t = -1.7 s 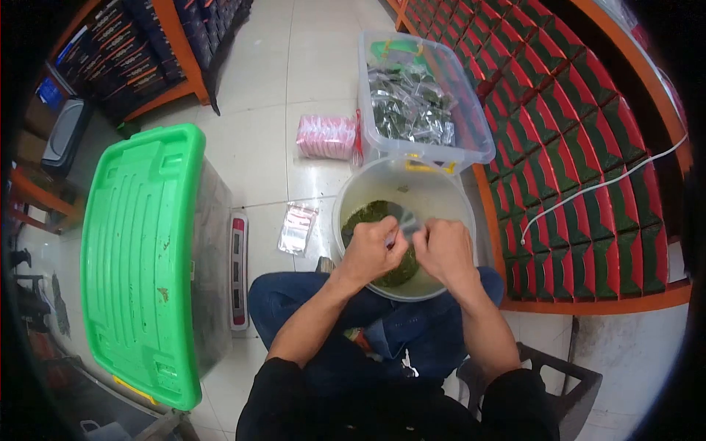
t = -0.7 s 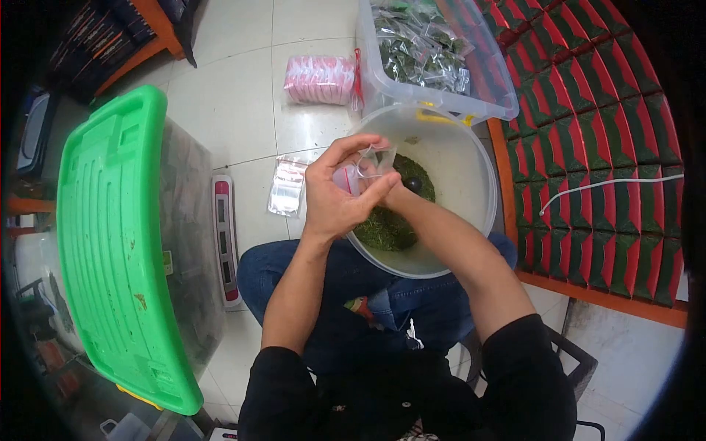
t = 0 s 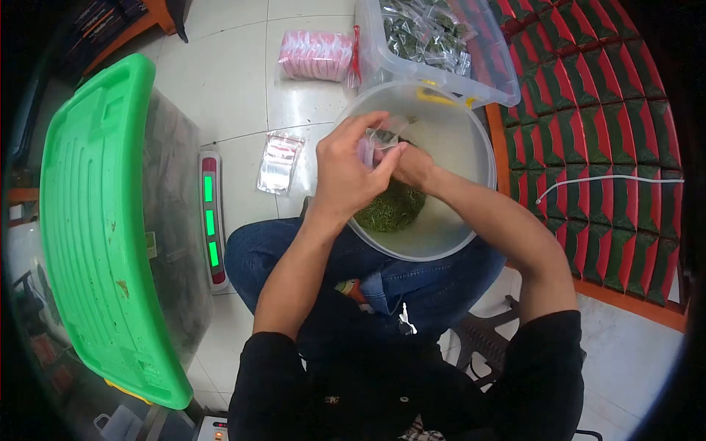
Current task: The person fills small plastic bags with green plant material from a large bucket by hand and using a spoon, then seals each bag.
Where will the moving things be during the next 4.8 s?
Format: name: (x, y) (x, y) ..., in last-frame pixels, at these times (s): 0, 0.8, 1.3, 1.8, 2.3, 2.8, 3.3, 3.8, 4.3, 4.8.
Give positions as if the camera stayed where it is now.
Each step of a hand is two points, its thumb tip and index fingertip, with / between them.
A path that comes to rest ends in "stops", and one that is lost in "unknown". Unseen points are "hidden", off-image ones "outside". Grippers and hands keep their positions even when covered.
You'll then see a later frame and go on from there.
black long-handled spoon: (417, 163) (454, 168) (527, 134) (406, 192) stops
small clear zip bag: (382, 143) (402, 146) (415, 151) (410, 167) (413, 181) (422, 172) (418, 174) (421, 176) (412, 192) hidden
bunch of empty zip bags: (365, 152) (374, 160) (375, 164) (375, 167) (369, 165) (370, 165) (378, 172) (379, 171) (396, 222) (395, 189)
left hand: (400, 152)/(385, 114) (412, 163)/(400, 117) (419, 170)/(406, 127) (411, 172)/(394, 143) (415, 167)/(401, 149) (408, 158)/(408, 156) (419, 171)/(418, 167) (417, 174)/(416, 158) (428, 214)/(428, 161) (413, 190)/(409, 187)
right hand: (381, 160)/(385, 160) (460, 153)/(447, 164) (508, 127)/(510, 124) (438, 167)/(440, 151) (427, 180)/(433, 159) (444, 171)/(455, 139) (434, 173)/(443, 142) (426, 176)/(433, 143) (414, 190)/(413, 176) (456, 174)/(463, 173)

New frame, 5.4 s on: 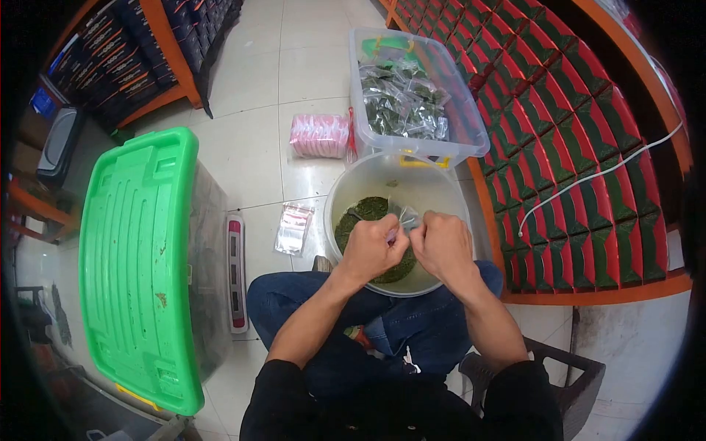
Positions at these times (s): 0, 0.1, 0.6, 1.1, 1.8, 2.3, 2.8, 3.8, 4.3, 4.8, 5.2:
black long-handled spoon: (361, 217) (361, 217) (361, 217) (370, 215) (383, 211) (443, 187) hidden hidden hidden hidden hidden
small clear zip bag: (405, 218) (398, 216) (339, 198) (367, 195) (373, 197) (389, 205) (395, 216) (387, 234) hidden hidden hidden
small clear zip bag: hidden hidden hidden hidden hidden hidden hidden hidden (420, 224) (401, 224) (403, 227)
bunch of empty zip bags: (390, 235) (386, 237) (324, 202) (343, 209) (347, 210) (354, 215) (361, 220) (381, 268) (380, 232) (374, 229) (389, 239)
left hand: (401, 229)/(391, 233) (397, 224)/(390, 227) (358, 201)/(345, 176) (377, 211)/(366, 179) (380, 210)/(369, 181) (396, 216)/(383, 192) (390, 215)/(379, 199) (401, 244)/(402, 214) (408, 239)/(407, 216) (398, 233)/(396, 228) (402, 235)/(396, 237)
right hand: (415, 225)/(424, 231) (408, 220)/(416, 227) (380, 213)/(381, 217) (374, 231)/(370, 225) (381, 229)/(378, 236) (441, 191)/(440, 182) (413, 210)/(412, 199) (394, 230)/(391, 218) (433, 207)/(434, 205) (413, 216)/(420, 212) (402, 236)/(409, 244)

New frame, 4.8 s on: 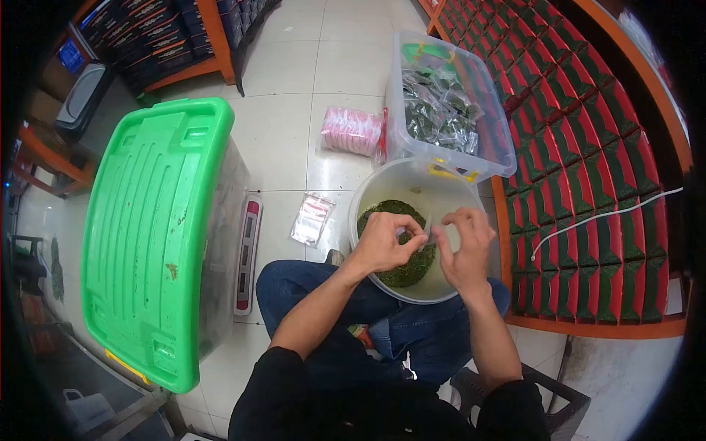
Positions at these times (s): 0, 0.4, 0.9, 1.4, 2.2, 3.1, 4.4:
black long-handled spoon: hidden hidden hidden hidden (397, 241) (487, 207) (388, 223)
small clear zip bag: (429, 230) (429, 234) (419, 216) (399, 197) (407, 198) (416, 214) (483, 172)
bunch of empty zip bags: (402, 232) (414, 243) (401, 224) (374, 208) (383, 208) hidden (407, 248)
left hand: (424, 239)/(422, 233) (427, 242)/(420, 243) (423, 221)/(422, 202) (404, 209)/(396, 177) (410, 212)/(402, 185) (424, 220)/(416, 196) (418, 258)/(425, 218)
right hand: (443, 224)/(450, 222) (427, 243)/(431, 251) (428, 208)/(438, 218) (395, 222)/(393, 219) (394, 238)/(391, 244) (466, 215)/(473, 203) (484, 186)/(495, 173)

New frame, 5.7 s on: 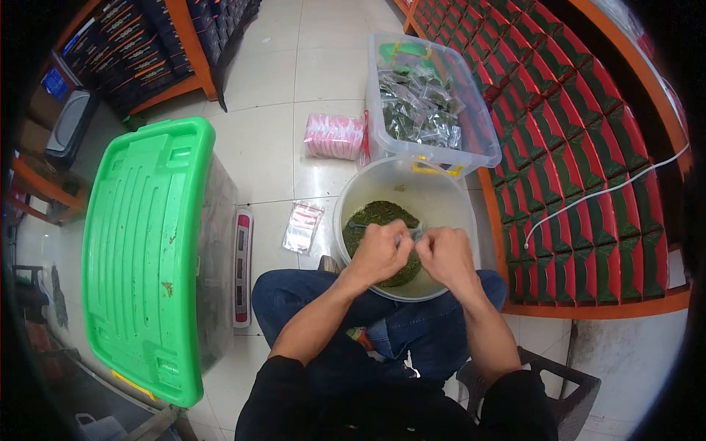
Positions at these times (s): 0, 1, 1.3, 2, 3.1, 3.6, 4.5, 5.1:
black long-handled spoon: (363, 226) hidden hidden (419, 228) hidden hidden (357, 229) (357, 229)
small clear zip bag: (415, 233) (371, 196) (379, 198) (395, 205) (407, 225) (409, 232) hidden hidden
bunch of empty zip bags: (397, 241) (346, 206) (353, 209) (365, 216) (368, 222) (379, 225) (386, 237) hidden
left hand: (410, 231)/(404, 236) (382, 212)/(372, 180) (387, 214)/(377, 180) (397, 218)/(391, 188) (398, 214)/(393, 207) (407, 222)/(404, 215) (409, 240)/(404, 241) (415, 249)/(410, 258)
right hand: (419, 239)/(424, 248) (379, 226)/(379, 226) (370, 218)/(361, 212) (408, 246)/(405, 253) (424, 219)/(424, 209) (419, 222)/(420, 201) (424, 223)/(428, 216) (417, 244)/(421, 252)

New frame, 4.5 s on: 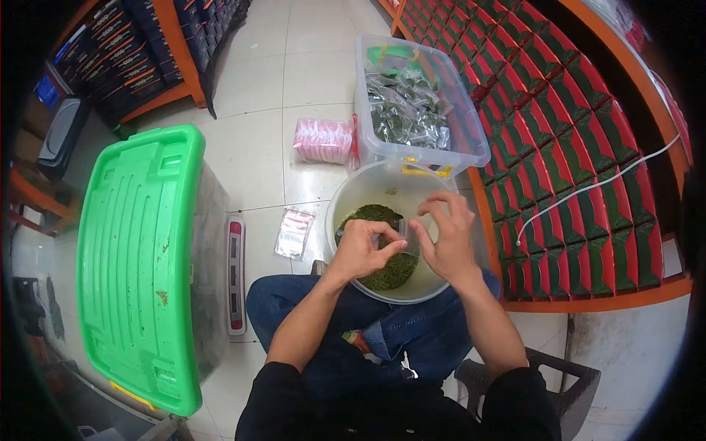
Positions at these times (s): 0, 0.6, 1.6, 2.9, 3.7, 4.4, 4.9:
black long-handled spoon: (344, 233) (344, 233) (344, 233) hidden (393, 233) (457, 194) (390, 232)
small clear zip bag: (407, 237) (407, 250) (401, 226) (361, 203) (367, 195) (390, 217) (400, 223)
bunch of empty zip bags: (377, 239) hidden hidden (335, 210) (345, 211) (353, 220) (359, 227)
left hand: (401, 242)/(396, 243) (407, 251)/(402, 260) (399, 234)/(389, 236) (365, 208)/(355, 186) (374, 208)/(363, 185) (392, 225)/(382, 201) (389, 221)/(383, 209)
right hand: (415, 224)/(419, 217) (408, 245)/(413, 253) (406, 223)/(413, 233) (361, 226)/(360, 217) (387, 234)/(383, 244) (444, 196)/(444, 189) (419, 219)/(416, 210)

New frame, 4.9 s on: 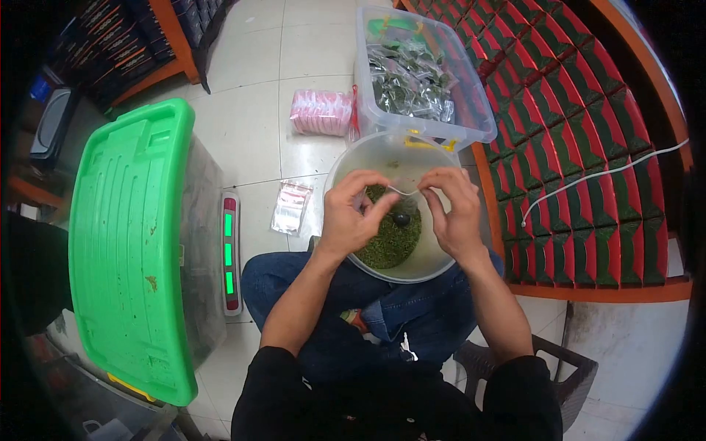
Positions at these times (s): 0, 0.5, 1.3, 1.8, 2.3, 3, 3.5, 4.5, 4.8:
small clear zip bag: (404, 198) (409, 205) (402, 222) hidden hidden hidden hidden hidden hidden
small clear zip bag: hidden hidden hidden (412, 214) (408, 208) (364, 201) (346, 212) (396, 234) (382, 211)
bunch of empty zip bags: (360, 202) (370, 205) (384, 257) (385, 221) (389, 218) (319, 175) (296, 173) (361, 210) (356, 204)
left hand: (392, 196)/(385, 183) (398, 199)/(396, 199) (403, 255)/(407, 219) (407, 228)/(404, 222) (399, 208)/(390, 213) (340, 164)/(340, 159) (304, 147)/(310, 183) (391, 229)/(395, 209) (391, 233)/(372, 214)
right hand: (424, 194)/(422, 185) (411, 201)/(414, 175) (412, 203)/(407, 193) (422, 209)/(429, 205) (419, 211)/(426, 222) (370, 196)/(371, 195) (353, 192)/(349, 187) (407, 213)/(400, 210) (404, 218)/(399, 211)

